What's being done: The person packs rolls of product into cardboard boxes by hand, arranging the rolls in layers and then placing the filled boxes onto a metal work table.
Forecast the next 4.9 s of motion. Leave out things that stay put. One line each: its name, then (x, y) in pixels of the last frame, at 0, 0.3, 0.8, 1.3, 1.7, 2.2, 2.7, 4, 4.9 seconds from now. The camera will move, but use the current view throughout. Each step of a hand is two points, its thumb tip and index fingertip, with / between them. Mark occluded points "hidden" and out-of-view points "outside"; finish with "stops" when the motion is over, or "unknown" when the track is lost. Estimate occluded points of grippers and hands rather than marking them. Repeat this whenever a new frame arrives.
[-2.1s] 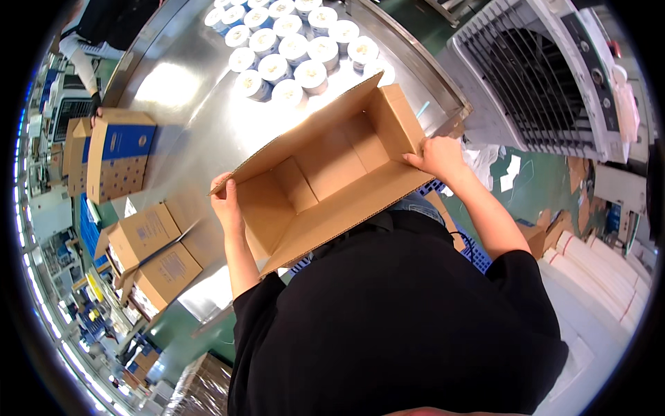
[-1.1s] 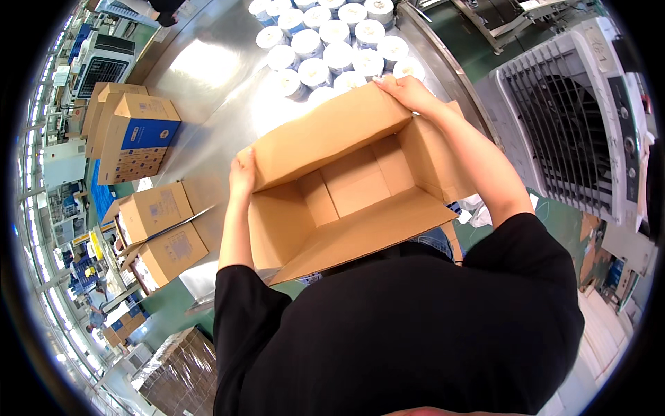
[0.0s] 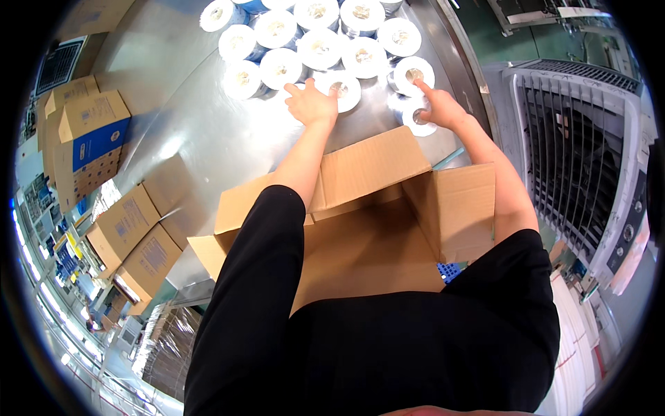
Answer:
pair of blue-and-white wrapped rolls: (320, 96) (311, 98) (303, 266) (274, 216) (256, 240) stops
pair of blue-and-white wrapped rolls: (416, 96) (411, 95) (520, 67) (318, 207) (281, 227) stops
pair of blue-and-white wrapped rolls: (262, 75) (262, 75) (262, 75) (262, 75) (262, 75) (269, 79) (216, 297) (318, 206) (289, 231)
pair of blue-and-white wrapped rolls: (381, 47) (381, 47) (381, 47) (381, 47) (381, 47) (392, 64) (410, 67) (356, 192) (313, 216)
left hand: (335, 91)/(312, 86) (317, 93)/(302, 89) (269, 258)/(265, 242) (289, 218)/(289, 211) (261, 114)/(250, 101) (281, 79)/(266, 70) (196, 231)/(211, 208) (326, 189)/(316, 166) (298, 112)/(299, 91)
right hand: (422, 115)/(414, 81) (415, 116)/(414, 85) (531, 140)/(563, 92) (331, 219)/(315, 194) (271, 246)/(273, 237) (379, 73)/(414, 50) (417, 76)/(434, 49) (363, 207)/(360, 190) (297, 181)/(298, 180)

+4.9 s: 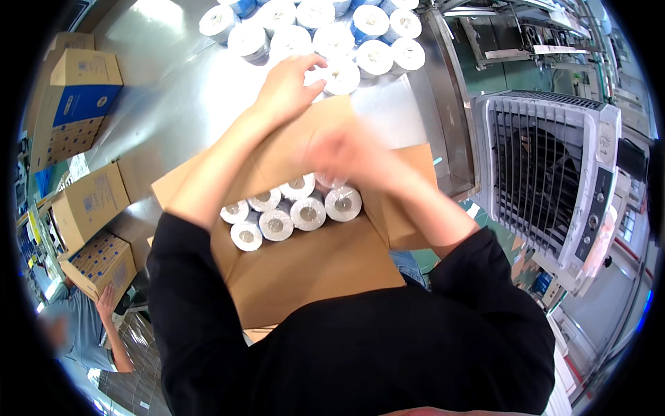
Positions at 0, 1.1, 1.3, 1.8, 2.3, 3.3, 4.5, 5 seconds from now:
pair of blue-and-white wrapped rolls: (322, 76) (245, 245) (225, 246) (214, 240) stops
pair of blue-and-white wrapped rolls: (391, 56) (457, 85) (309, 250) (251, 229) stops
pair of blue-and-white wrapped rolls: hidden (264, 47) (264, 47) (264, 47) (274, 43) (275, 214) stops
pair of blue-and-white wrapped rolls: hidden (361, 29) (361, 29) (361, 29) (352, 50) (312, 233) (319, 198) (319, 198)
pair of blue-and-white wrapped rolls: hidden hidden hidden hidden hidden hidden (291, 20) (146, 141)
pair of blue-and-white wrapped rolls: hidden hidden hidden hidden (401, 42) (401, 42) (381, 58) (387, 62)
left hand: (327, 91)/(329, 75) (187, 247)/(187, 222) (232, 264)/(229, 248) (234, 192)/(238, 190) (290, 52)/(272, 43) (303, 219)/(305, 201) (305, 22)/(286, 14) (141, 138)/(151, 119)
right hand: (322, 149)/(321, 150) (467, 147)/(500, 94) (348, 261)/(316, 224) (267, 213)/(259, 200) (341, 56)/(370, 40) (364, 262)/(326, 230) (388, 77)/(396, 47) (396, 73)/(402, 46)

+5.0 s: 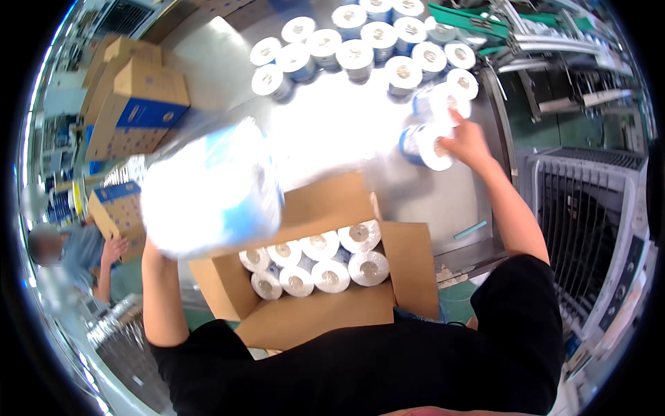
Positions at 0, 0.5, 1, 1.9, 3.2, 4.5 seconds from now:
brown cardboard box with blue print: (317, 265) (317, 265) (317, 265) (317, 265) (296, 253) (308, 262)
pair of blue-and-white wrapped rolls: (213, 192) (246, 294) (241, 290) (241, 290) (241, 290) hidden
pair of blue-and-white wrapped rolls: (436, 127) (309, 292) (278, 283) (278, 283) (278, 283) hidden
pair of blue-and-white wrapped rolls: hidden hidden (249, 82) (274, 95) (310, 283) hidden
pair of blue-and-white wrapped rolls: (460, 70) (460, 70) (460, 70) (448, 100) (360, 261) hidden
left hand: (208, 189)/(217, 173) (253, 303)/(252, 292) (235, 136)/(235, 132) (260, 99)/(246, 95) (264, 274)/(256, 255) (310, 260)/(285, 247)
right hand: (444, 139)/(450, 110) (328, 310)/(304, 280) (318, 200)/(312, 189) (445, 113)/(455, 91) (388, 267)/(393, 235) (367, 250)/(375, 223)

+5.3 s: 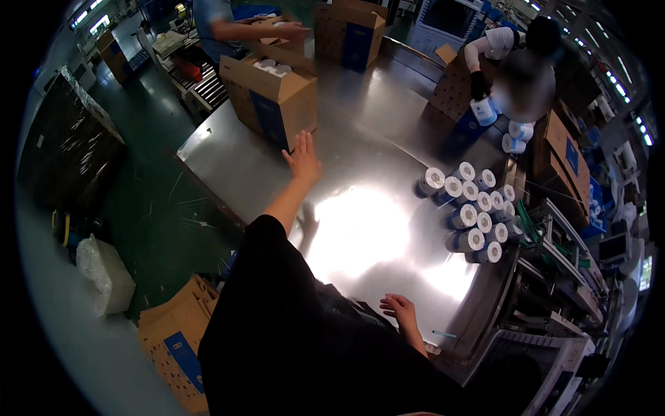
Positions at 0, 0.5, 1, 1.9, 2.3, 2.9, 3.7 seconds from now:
brown cardboard box with blue print: (270, 96) hidden hidden hidden (259, 80) stops
brown cardboard box with blue print: (179, 348) (191, 367) (195, 380) (195, 381) outside (506, 397) (538, 405)
left hand: (314, 166)/(308, 136) (258, 354)/(246, 341) (258, 373)/(251, 363) (232, 390)/(235, 389) (247, 364)/(255, 363) (371, 321)/(369, 304) (333, 221)/(343, 201)
right hand: (389, 297)/(386, 295) (363, 339)/(365, 333) (363, 367)/(366, 361) (362, 368)/(365, 361) (353, 351)/(350, 340) (450, 314)/(462, 300) (450, 310)/(478, 294)

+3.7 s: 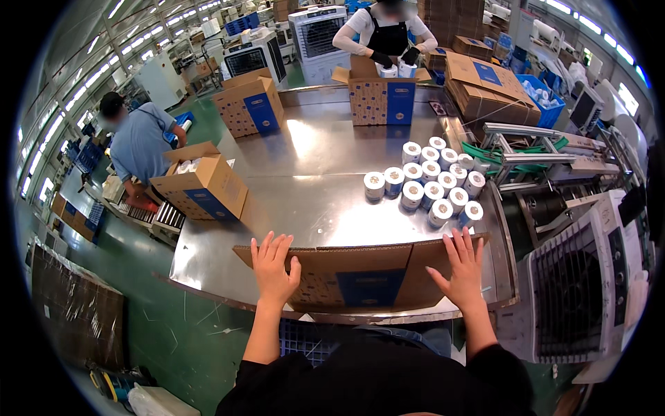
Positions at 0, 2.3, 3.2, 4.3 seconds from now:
brown cardboard box with blue print: (362, 276) (454, 267) (474, 281) (389, 256)
left hand: (293, 259)/(289, 240) (332, 282)/(335, 275) (414, 218)/(410, 213) (300, 239)/(297, 218)
right hand: (439, 267)/(449, 238) (431, 229)/(428, 229) (396, 260)/(407, 271) (422, 223)/(424, 221)

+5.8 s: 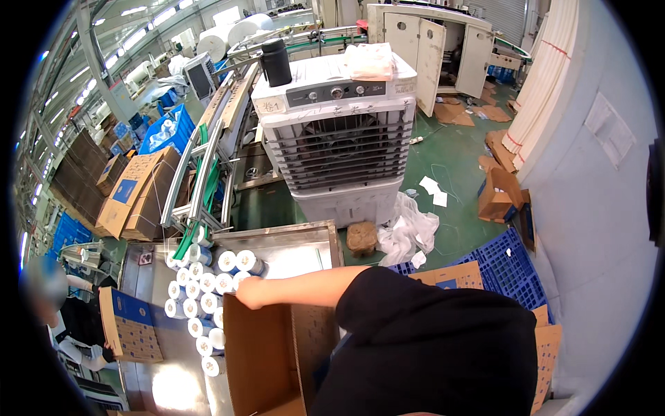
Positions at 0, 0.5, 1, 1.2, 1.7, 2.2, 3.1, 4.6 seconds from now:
brown cardboard box with blue print: (275, 354) (282, 338) (280, 342) (282, 346) (283, 348) (284, 352) (315, 356) (265, 361)
pair of blue-and-white wrapped rolls: hidden hidden hidden hidden hidden hidden (220, 330) (267, 378)
left hand: (262, 373)/(260, 363) (259, 365)/(260, 356) (257, 362)/(259, 353) (256, 364)/(258, 354) (254, 365)/(258, 355) (246, 396)/(248, 383) (268, 379)/(273, 379) (293, 385)/(286, 383)
right hand: (254, 300)/(253, 298) (286, 277)/(289, 263) (296, 301)/(290, 293) (294, 301)/(284, 299) (296, 302)/(284, 301) (288, 312)/(276, 296) (264, 313)/(266, 303) (268, 298)/(242, 299)

